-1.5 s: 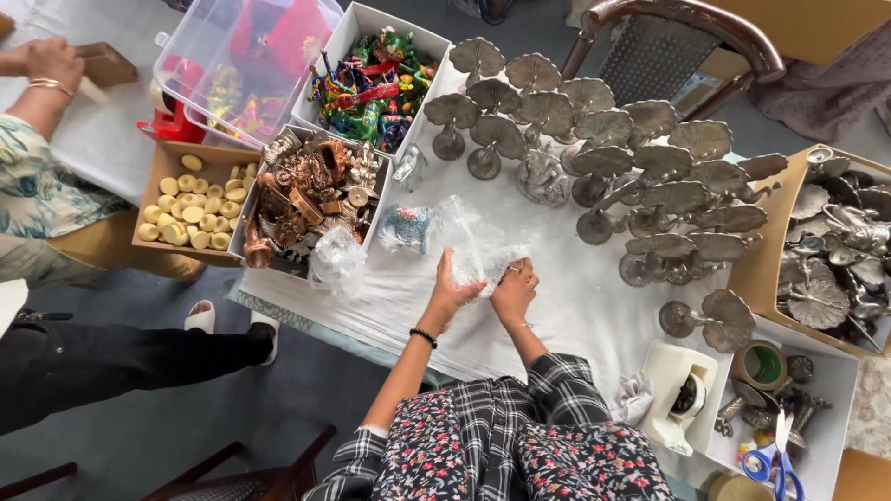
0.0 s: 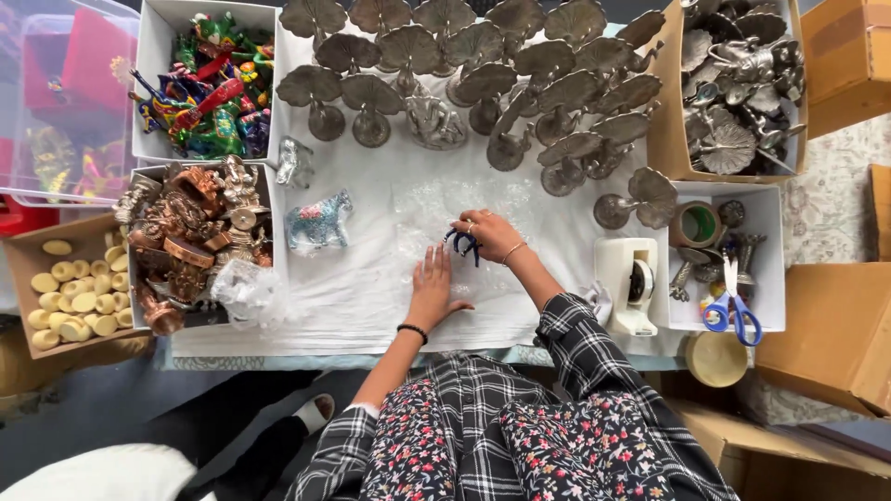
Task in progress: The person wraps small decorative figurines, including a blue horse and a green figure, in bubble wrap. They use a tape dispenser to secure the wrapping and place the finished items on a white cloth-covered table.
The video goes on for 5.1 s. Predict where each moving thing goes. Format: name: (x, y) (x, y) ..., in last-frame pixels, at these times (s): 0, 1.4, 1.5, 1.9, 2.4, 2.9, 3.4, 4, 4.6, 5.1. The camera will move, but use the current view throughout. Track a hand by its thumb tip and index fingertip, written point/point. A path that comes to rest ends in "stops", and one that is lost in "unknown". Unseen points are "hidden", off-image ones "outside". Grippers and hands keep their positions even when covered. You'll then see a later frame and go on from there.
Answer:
small painted elephant figurine: (464, 242) (473, 233) (473, 233) (480, 235) (474, 231) (467, 236) (472, 237) (481, 229) stops
clear bubble wrap sheet: (459, 230) (471, 215) (471, 216) (456, 218) (455, 214) (452, 225) (465, 239) (495, 230) (500, 227) (490, 236)
left hand: (473, 307)/(444, 249) (425, 228)/(429, 222) (422, 224)/(425, 216) (470, 249)/(478, 229) (465, 225)/(467, 207) (454, 219)/(457, 204) (453, 268)/(453, 265) (461, 242)/(481, 241) (465, 244)/(491, 240) (458, 249)/(489, 239)
right hand: (479, 241)/(453, 222) (515, 221)/(513, 223) (512, 217)/(511, 218) (506, 222)/(506, 204) (480, 198)/(470, 170) (484, 225)/(483, 207) (497, 230)/(495, 233) (618, 291)/(615, 281) (651, 319)/(645, 320) (617, 344)/(621, 350)

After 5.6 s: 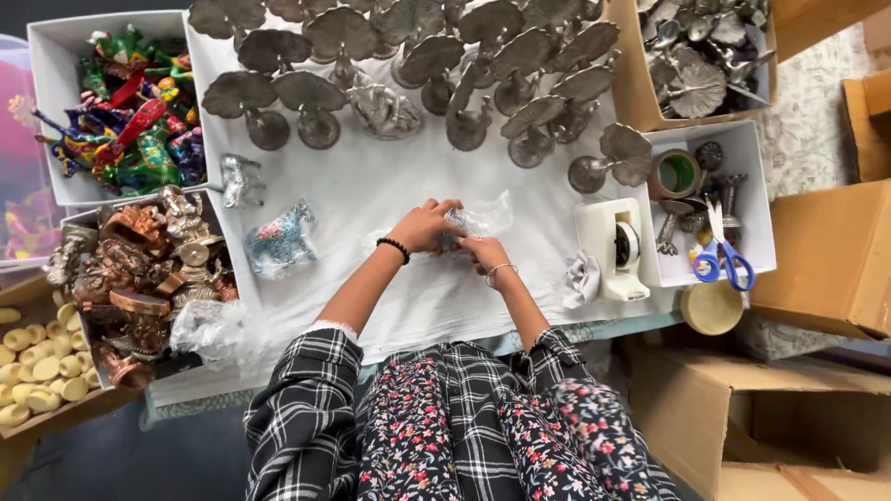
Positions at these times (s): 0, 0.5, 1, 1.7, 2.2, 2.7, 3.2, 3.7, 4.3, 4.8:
small painted elephant figurine: (452, 230) (459, 234) (453, 232) (427, 223) (427, 223) (422, 212) (417, 217) (416, 214) (424, 229) (451, 267)
clear bubble wrap sheet: (464, 224) (456, 230) (453, 231) (419, 218) (413, 216) (405, 197) (399, 198) (398, 195) (416, 209) (456, 245)
left hand: (432, 256)/(463, 235) (457, 241)/(466, 235) (451, 261)/(465, 234) (423, 256)/(412, 260) (429, 280)/(433, 253) (426, 235)/(423, 226) (416, 236)/(414, 236) (430, 230)/(417, 222) (441, 235)/(413, 220) (455, 284)/(453, 252)
right hand: (461, 240)/(459, 249) (473, 234)/(460, 254) (516, 267)/(499, 273) (496, 260)/(491, 259) (486, 235)/(458, 241) (439, 207)/(431, 192) (442, 221)/(428, 202) (428, 215)/(429, 205) (438, 228)/(437, 210) (457, 222)/(449, 217)

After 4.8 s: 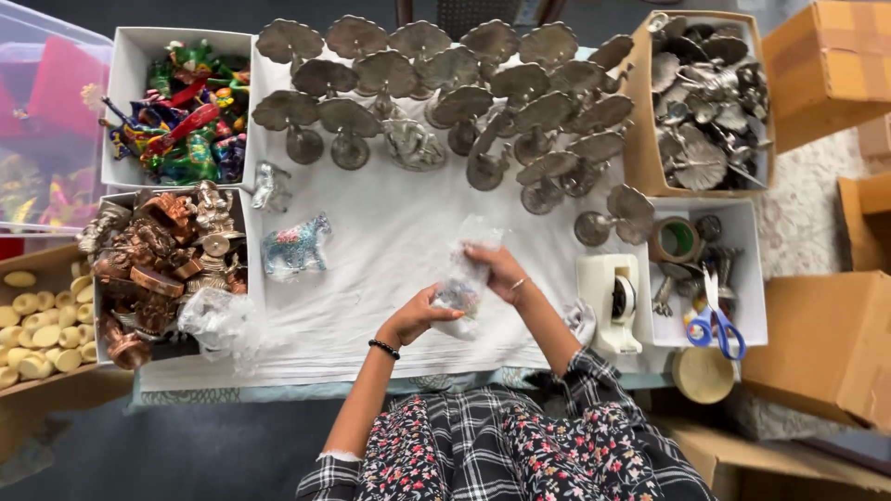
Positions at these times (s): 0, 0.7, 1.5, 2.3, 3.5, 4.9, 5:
small painted elephant figurine: (457, 295) (447, 295) (436, 297) (460, 287) (485, 263) (488, 227) (497, 235)
clear bubble wrap sheet: (464, 278) (451, 296) (439, 297) (457, 289) (478, 263) (490, 226) (496, 234)
left hand: (458, 312)/(461, 284) (440, 309)/(442, 263) (442, 295)/(444, 279) (454, 269)/(458, 261) (466, 252)/(459, 238) (463, 214)/(463, 193) (473, 215)/(477, 200)
right hand: (468, 256)/(462, 252) (490, 256)/(462, 257) (454, 299)/(446, 290) (531, 331)/(525, 315) (633, 383)/(642, 387) (526, 279)/(519, 275) (546, 267)/(551, 243)

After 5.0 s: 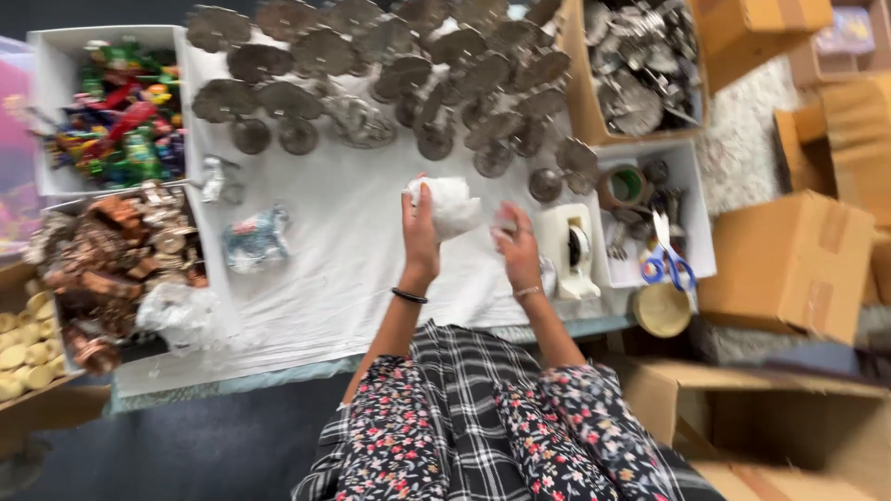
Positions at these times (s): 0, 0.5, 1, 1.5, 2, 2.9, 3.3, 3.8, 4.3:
small painted elephant figurine: (445, 207) (505, 244) (512, 253) (453, 265) (418, 234) (324, 179) (296, 171) (274, 161) (274, 161)
clear bubble wrap sheet: (447, 207) (505, 243) (512, 253) (453, 265) (418, 234) (324, 179) (296, 171) (274, 161) (274, 161)
small white wiping cloth: (546, 276) (546, 276) (546, 276) (503, 261) (432, 224) (407, 214) (410, 237) (413, 236) (416, 235)
left hand: (420, 191)/(424, 176) (445, 219)/(473, 230) (502, 282)/(478, 229) (442, 268)/(433, 250) (386, 226)/(422, 212) (343, 182)/(314, 160) (316, 178)/(292, 155) (288, 137)/(264, 124) (202, 150)/(158, 119)
right hand: (501, 233)/(503, 209) (518, 249)/(508, 248) (524, 249)/(508, 253) (494, 274)/(486, 257) (425, 224)/(424, 196) (413, 204)/(412, 207) (414, 231)/(416, 233) (417, 228)/(418, 231) (421, 227)/(422, 229)

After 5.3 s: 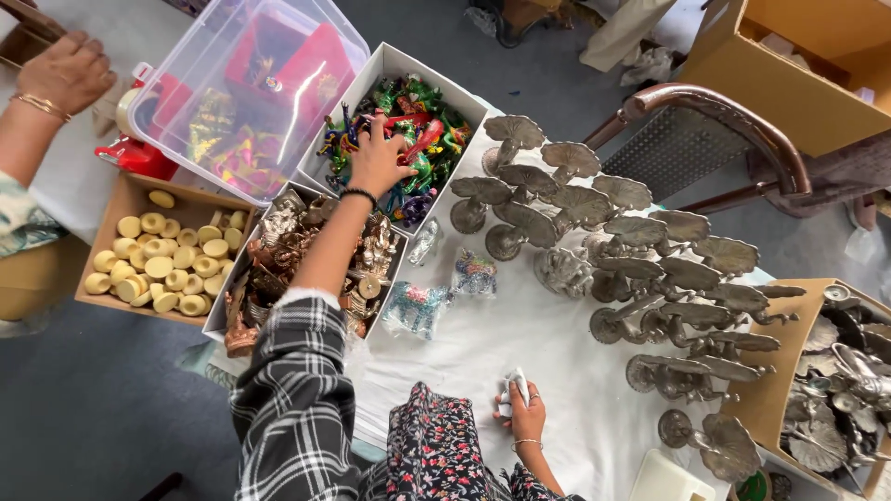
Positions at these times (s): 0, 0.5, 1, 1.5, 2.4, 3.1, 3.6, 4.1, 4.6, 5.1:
small white wiping cloth: (512, 391) (511, 393) (508, 390) (508, 387) (530, 349) (526, 426) (546, 474) (514, 485) (554, 475) (565, 450)
green painted camel figurine: (395, 189) (395, 189) (395, 189) (379, 149) (522, 380) (544, 432) (540, 486) (521, 494) (565, 474) (554, 454)
red painted animal figurine: (418, 142) (406, 142) (315, 113) (314, 129) (326, 148) stops
left hand: (413, 171)/(400, 145) (404, 180)/(393, 148) (365, 127)/(346, 117) (377, 160)/(351, 127) (493, 361)/(513, 351) (522, 413)/(543, 407) (525, 421)/(537, 419) (518, 436)/(530, 438) (530, 413)/(551, 430) (520, 397)/(547, 414)
right hand: (513, 382)/(510, 381) (511, 384)/(508, 381) (506, 381)/(505, 378) (508, 379)/(507, 376) (551, 363)/(523, 346) (512, 467)/(526, 432) outside/(556, 472) outside/(529, 483) (561, 477)/(569, 470) (550, 488)/(546, 478)

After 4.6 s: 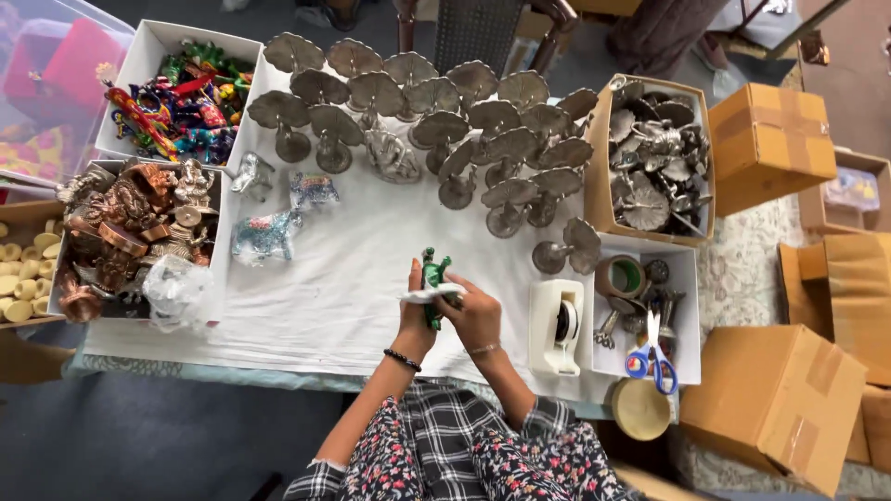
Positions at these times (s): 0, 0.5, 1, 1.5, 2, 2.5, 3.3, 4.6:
small white wiping cloth: (434, 294) (447, 277) (423, 271) (429, 259) (439, 253) (452, 231) (499, 219) (481, 256)
green painted camel figurine: (433, 283) (427, 277) (435, 261) (409, 251) (416, 236) (436, 240) (442, 267) (460, 250)
left hand: (408, 261)/(435, 269) (401, 255)/(429, 260) (408, 248)/(445, 249) (388, 243)/(407, 251) (410, 246)/(411, 228) (437, 246)/(442, 241) (426, 243)/(444, 242) (466, 246)/(459, 233)
right hand: (438, 291)/(448, 286) (440, 308)/(444, 310) (430, 281)/(427, 267) (421, 277)/(432, 255) (430, 271)/(440, 237) (445, 232)/(442, 241) (532, 230)/(506, 234) (504, 240)/(483, 245)

